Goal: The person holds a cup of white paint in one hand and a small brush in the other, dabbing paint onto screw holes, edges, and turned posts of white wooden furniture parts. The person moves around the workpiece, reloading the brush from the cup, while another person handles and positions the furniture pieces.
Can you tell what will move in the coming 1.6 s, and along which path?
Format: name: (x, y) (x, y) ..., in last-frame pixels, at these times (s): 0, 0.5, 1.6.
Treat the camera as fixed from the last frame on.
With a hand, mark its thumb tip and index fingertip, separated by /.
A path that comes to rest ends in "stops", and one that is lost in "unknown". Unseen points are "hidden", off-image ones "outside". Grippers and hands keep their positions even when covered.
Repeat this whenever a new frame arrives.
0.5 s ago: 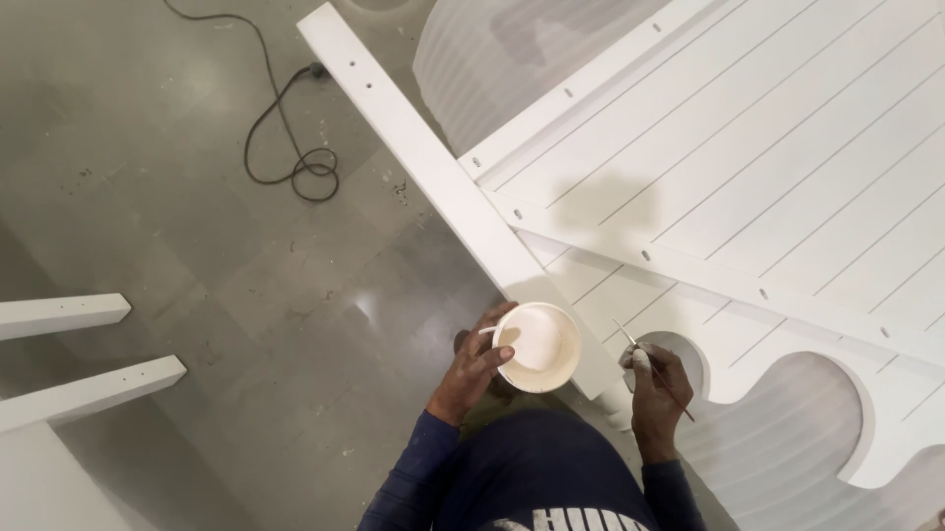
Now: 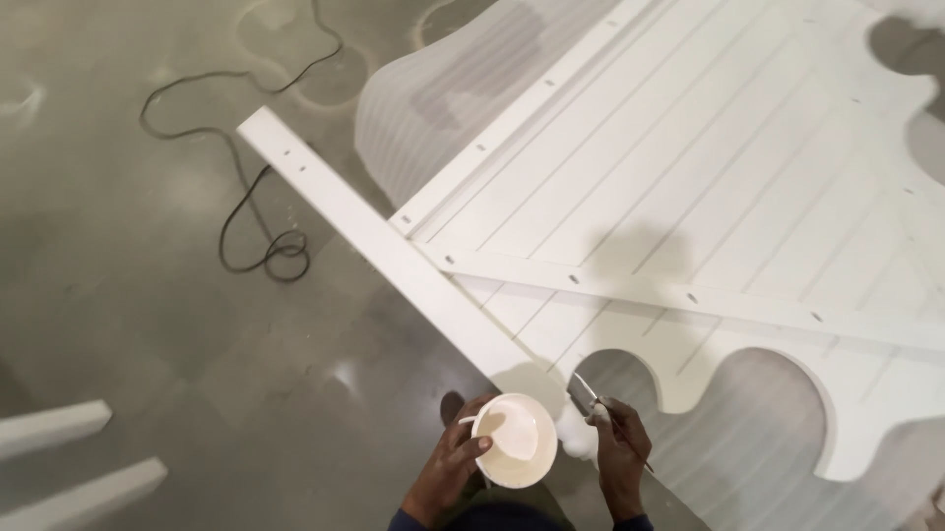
white paint cup with handle: (514, 440) (528, 494) outside
small thin paintbrush: (613, 422) outside outside
left hand: (487, 440)/(497, 402) (499, 491)/(519, 444) outside
right hand: (601, 413)/(603, 402) (689, 529)/(694, 520) outside

